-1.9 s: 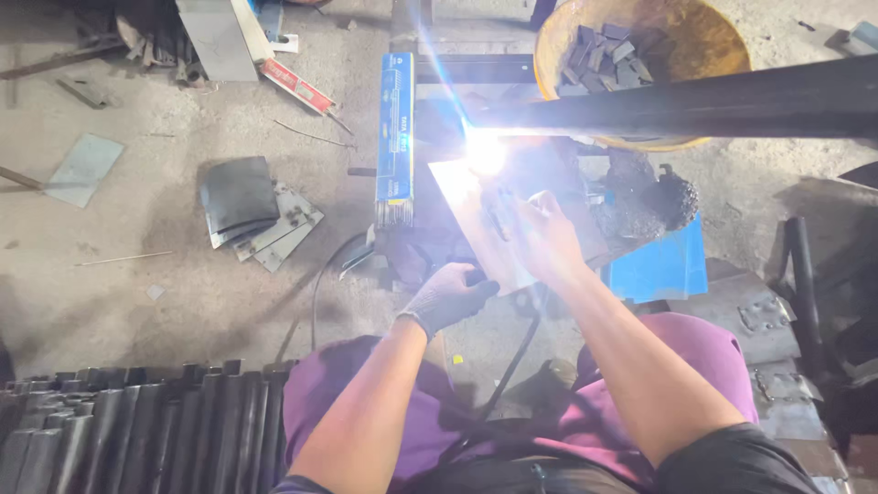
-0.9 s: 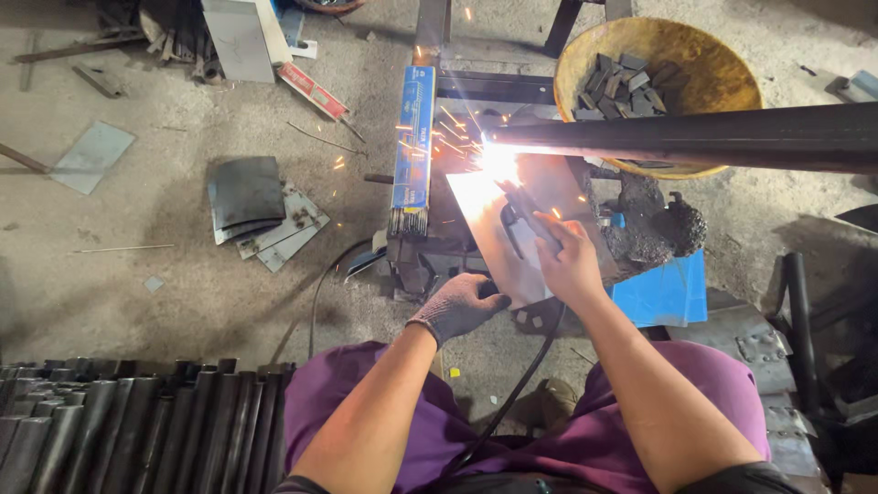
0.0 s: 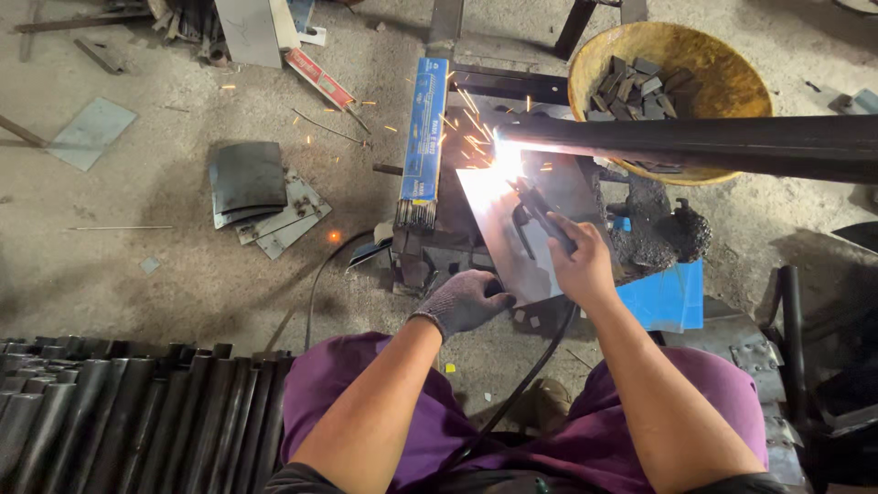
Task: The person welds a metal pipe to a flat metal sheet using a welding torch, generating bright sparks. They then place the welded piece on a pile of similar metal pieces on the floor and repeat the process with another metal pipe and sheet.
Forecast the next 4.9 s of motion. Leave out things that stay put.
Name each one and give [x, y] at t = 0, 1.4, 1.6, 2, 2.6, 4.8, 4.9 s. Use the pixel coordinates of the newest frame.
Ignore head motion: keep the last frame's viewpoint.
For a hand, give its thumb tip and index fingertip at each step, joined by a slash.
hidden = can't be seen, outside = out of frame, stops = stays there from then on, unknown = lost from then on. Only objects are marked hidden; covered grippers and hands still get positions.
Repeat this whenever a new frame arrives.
dark metal pipe with welded sheet: [597, 140] [600, 139] [600, 139] [600, 139] [600, 139] outside outside
black welding torch with cable: [543, 215] hidden [517, 224] [536, 206] [545, 192] outside outside
left hand: [512, 301]/[502, 293] [499, 335]/[480, 323] [502, 335]/[492, 313] [498, 338]/[479, 322] [495, 335]/[477, 328] [833, 190]/[824, 159] outside
right hand: [552, 242]/[552, 215] [553, 243]/[547, 217] [547, 254]/[527, 239] [558, 241]/[537, 225] [561, 225]/[546, 207] outside/[780, 491] outside

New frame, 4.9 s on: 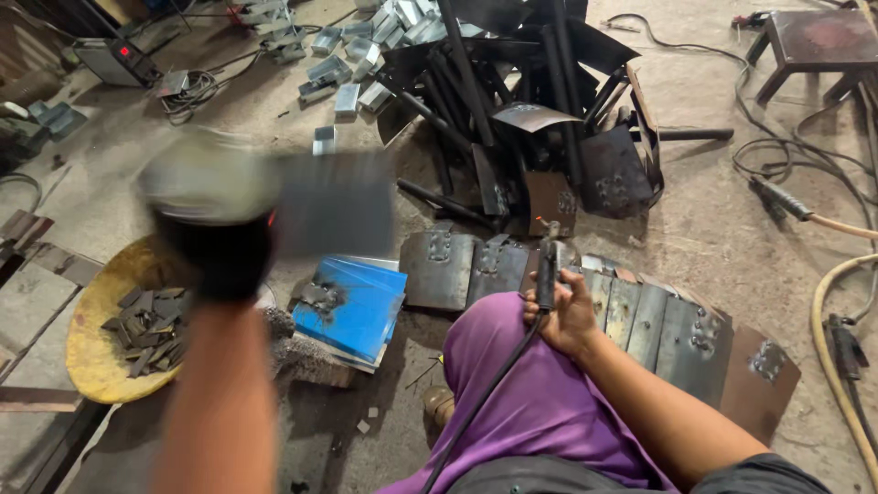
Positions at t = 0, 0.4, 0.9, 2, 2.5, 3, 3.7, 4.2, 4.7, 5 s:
dark metal pipe with welded sheet: [254, 199] [513, 71] [513, 71] hidden hidden hidden hidden hidden hidden hidden
black welding torch with cable: [547, 272] [556, 271] [508, 263] [304, 390] [302, 394] [303, 391] [460, 267] [511, 288] stops
left hand: [234, 170]/[203, 142] [403, 258]/[389, 218] [313, 417]/[307, 405] [357, 475]/[349, 488] [354, 468]/[349, 470] [352, 468]/[346, 474] [339, 482]/[338, 478] [337, 411]/[329, 408] [368, 315]/[348, 288] [388, 289]/[363, 264]
right hand: [566, 268]/[534, 272] [573, 290]/[543, 268] [513, 297]/[496, 256] [319, 411]/[331, 387] [317, 410]/[328, 389] [316, 411]/[323, 385] [468, 251]/[462, 261] [575, 324]/[577, 332] [722, 359]/[730, 367] [718, 367]/[718, 385]

